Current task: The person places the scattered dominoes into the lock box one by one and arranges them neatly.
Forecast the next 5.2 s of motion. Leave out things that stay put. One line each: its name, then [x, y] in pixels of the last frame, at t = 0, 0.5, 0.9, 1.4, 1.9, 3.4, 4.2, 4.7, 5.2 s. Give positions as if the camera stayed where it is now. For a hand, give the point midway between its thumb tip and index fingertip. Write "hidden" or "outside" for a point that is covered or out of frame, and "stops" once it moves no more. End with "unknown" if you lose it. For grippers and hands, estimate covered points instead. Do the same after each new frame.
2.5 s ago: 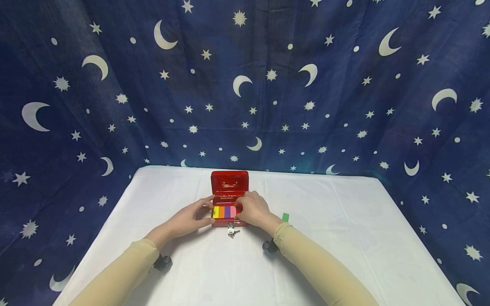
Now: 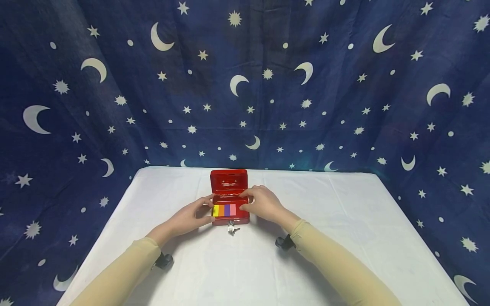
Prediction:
right hand: [242, 204] [254, 203] [268, 203] [281, 206] [290, 212] [290, 219] stops

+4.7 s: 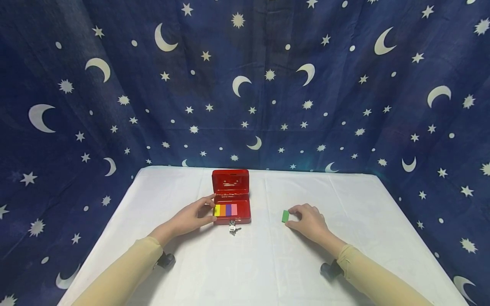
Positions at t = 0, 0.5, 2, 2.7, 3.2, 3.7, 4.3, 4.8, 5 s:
green domino: [285, 216] [285, 216] [284, 215] [284, 213] [284, 210] [278, 206] [271, 202] [263, 201] [259, 201]
right hand: [290, 219] [291, 219] [289, 218] [290, 215] [288, 211] [283, 207] [276, 205] [267, 204] [263, 204]

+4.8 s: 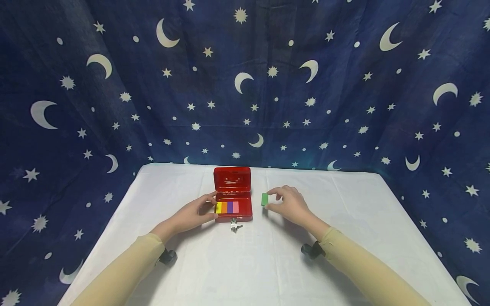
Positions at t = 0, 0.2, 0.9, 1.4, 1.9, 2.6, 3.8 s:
green domino: [265, 199] [261, 199] [251, 199] [246, 198] [242, 200] [240, 204] [241, 206]
right hand: [268, 202] [265, 202] [255, 200] [249, 200] [245, 202] [244, 206] [245, 209]

